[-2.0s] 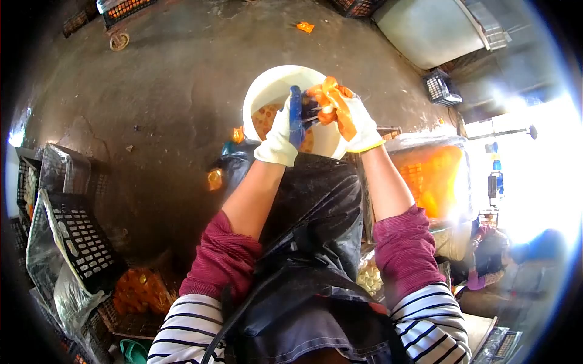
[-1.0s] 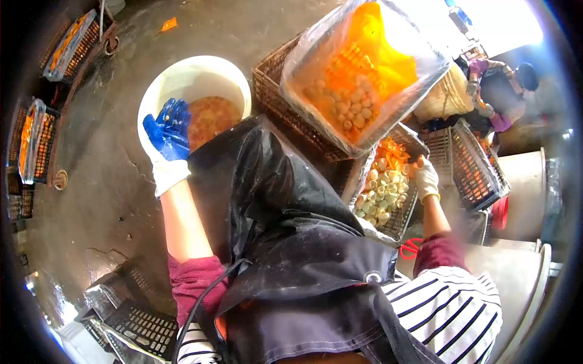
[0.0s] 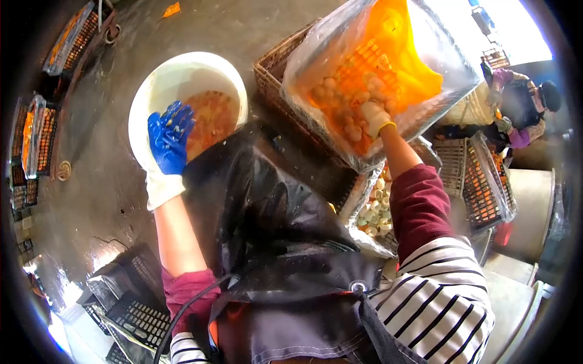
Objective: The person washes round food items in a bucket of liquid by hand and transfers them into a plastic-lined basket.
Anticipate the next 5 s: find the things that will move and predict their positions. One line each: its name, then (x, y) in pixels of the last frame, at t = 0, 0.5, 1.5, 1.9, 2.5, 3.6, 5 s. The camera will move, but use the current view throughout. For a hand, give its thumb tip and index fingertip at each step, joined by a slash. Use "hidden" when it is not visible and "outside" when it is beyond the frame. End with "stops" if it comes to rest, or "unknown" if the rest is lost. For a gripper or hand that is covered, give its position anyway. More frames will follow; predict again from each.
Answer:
pale cracked egg: hidden (185, 106) (158, 124) (147, 133) (149, 129) (195, 104) hidden
left hand: (150, 121)/(169, 106) (174, 126)/(176, 101) (146, 133)/(157, 124) (128, 137)/(134, 128) (134, 134)/(142, 130) (128, 136)/(153, 120) (167, 118)/(186, 107)
right hand: (365, 125)/(363, 114) (198, 94)/(209, 99) (163, 116)/(158, 105) (157, 126)/(152, 114) (161, 116)/(157, 108) (202, 89)/(198, 87) (354, 127)/(340, 114)

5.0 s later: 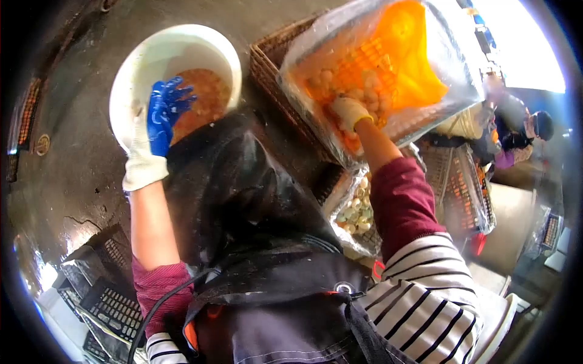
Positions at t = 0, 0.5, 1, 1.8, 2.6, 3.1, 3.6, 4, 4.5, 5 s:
pale cracked egg: hidden (169, 98) (144, 104) (150, 109) (219, 75) hidden hidden hidden hidden hidden
pale cracked egg: hidden hidden hidden hidden hidden hidden hidden hidden (242, 67) (149, 91)
left hand: (154, 92)/(175, 81) (168, 100)/(169, 80) (137, 98)/(154, 86) (137, 104)/(151, 95) (121, 99)/(148, 89) (143, 91)/(168, 83) (158, 89)/(177, 84) (158, 87)/(179, 83) (156, 92)/(175, 88) (147, 98)/(155, 88)
right hand: (347, 123)/(335, 108) (170, 94)/(163, 89) (143, 98)/(138, 100) (150, 99)/(146, 97) (255, 69)/(243, 69) (398, 167)/(396, 169) (329, 108)/(327, 98) (338, 112)/(335, 103) (252, 48)/(256, 61) (134, 81)/(139, 87)

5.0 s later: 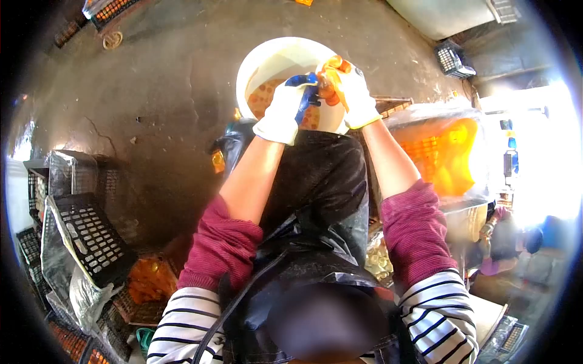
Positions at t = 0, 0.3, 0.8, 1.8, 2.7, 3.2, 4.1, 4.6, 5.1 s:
left hand: (312, 84)/(318, 82) (318, 85)/(324, 84) (312, 82)/(318, 82) (289, 70)/(297, 64) (311, 83)/(318, 85) (322, 88)/(325, 89) (308, 81)/(311, 79) (302, 74)/(312, 78) (300, 73)/(310, 77)
right hand: (325, 68)/(323, 74) (323, 67)/(320, 68) (317, 78)/(312, 71) (339, 77)/(335, 84) (429, 225)/(429, 223) (388, 204)/(389, 198) (328, 83)/(319, 75) (312, 79)/(311, 68) (311, 87)/(308, 75)

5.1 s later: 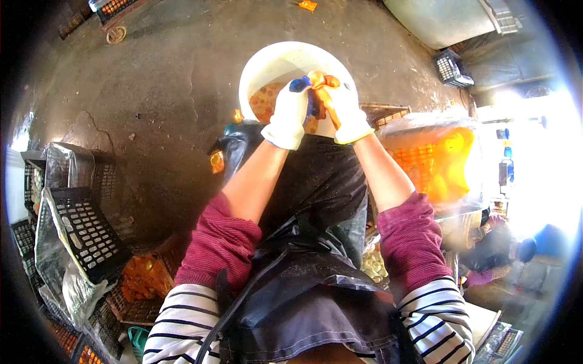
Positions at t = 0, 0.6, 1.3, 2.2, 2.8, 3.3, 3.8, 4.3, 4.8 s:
pale cracked egg: (313, 89) (326, 88) hidden hidden hidden hidden hidden hidden hidden
pale cracked egg: hidden hidden hidden hidden hidden (325, 80) (314, 86) (310, 84) (315, 95)
left hand: (304, 77)/(314, 82) (308, 74)/(320, 79) (314, 80)/(327, 88) (329, 91)/(330, 96) (317, 89)/(326, 95) (312, 88)/(318, 90) (316, 86)/(324, 88) (313, 88)/(320, 92) (324, 91)/(328, 87)
right hand: (314, 91)/(311, 80) (344, 72)/(334, 75) (413, 249)/(411, 251) (385, 191)/(385, 183) (396, 166)/(397, 158) (325, 79)/(322, 81) (321, 81)/(315, 76) (314, 83)/(308, 76) (319, 90)/(313, 81)

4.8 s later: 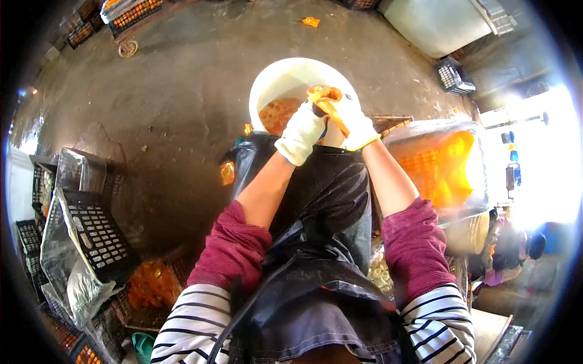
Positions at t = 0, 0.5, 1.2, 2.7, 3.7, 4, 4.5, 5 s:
pale cracked egg: (319, 106) (345, 106) (339, 110) hidden hidden hidden hidden hidden
pale cracked egg: hidden hidden hidden hidden (318, 98) (313, 103) (319, 112) (410, 197)
left hand: (326, 102)/(331, 99) (330, 106)/(333, 99) (318, 98)/(324, 98) (320, 93)/(323, 96) (309, 94)/(316, 95) (305, 90)/(316, 96) (307, 86)/(316, 90) (299, 89)/(312, 93)
right hand: (322, 101)/(317, 94) (352, 101)/(346, 97) (352, 112)/(345, 109) (394, 193)/(395, 186) (329, 101)/(323, 94) (320, 104)/(312, 99) (326, 105)/(321, 99) (413, 210)/(417, 199)

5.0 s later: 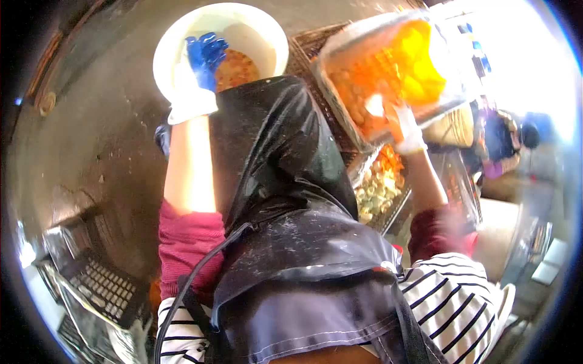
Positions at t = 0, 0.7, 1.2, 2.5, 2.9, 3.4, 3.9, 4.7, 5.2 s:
pale cracked egg: hidden hidden (343, 75) (213, 48) (209, 49) (379, 111) hidden hidden hidden
left hand: (191, 40)/(210, 37) (222, 43)/(233, 46) (224, 42)/(236, 43) (196, 38)/(208, 34) (181, 37)/(204, 34) (187, 41)/(213, 38) (218, 39)/(232, 42) (213, 43)/(231, 43) (254, 44)/(256, 32)
right hand: (382, 119)/(383, 104) (362, 123)/(359, 117) (346, 84)/(343, 83) (217, 37)/(212, 35) (217, 46)/(212, 33) (388, 112)/(381, 107) (370, 115)/(369, 113) (361, 123)/(360, 121) (273, 31)/(261, 41)

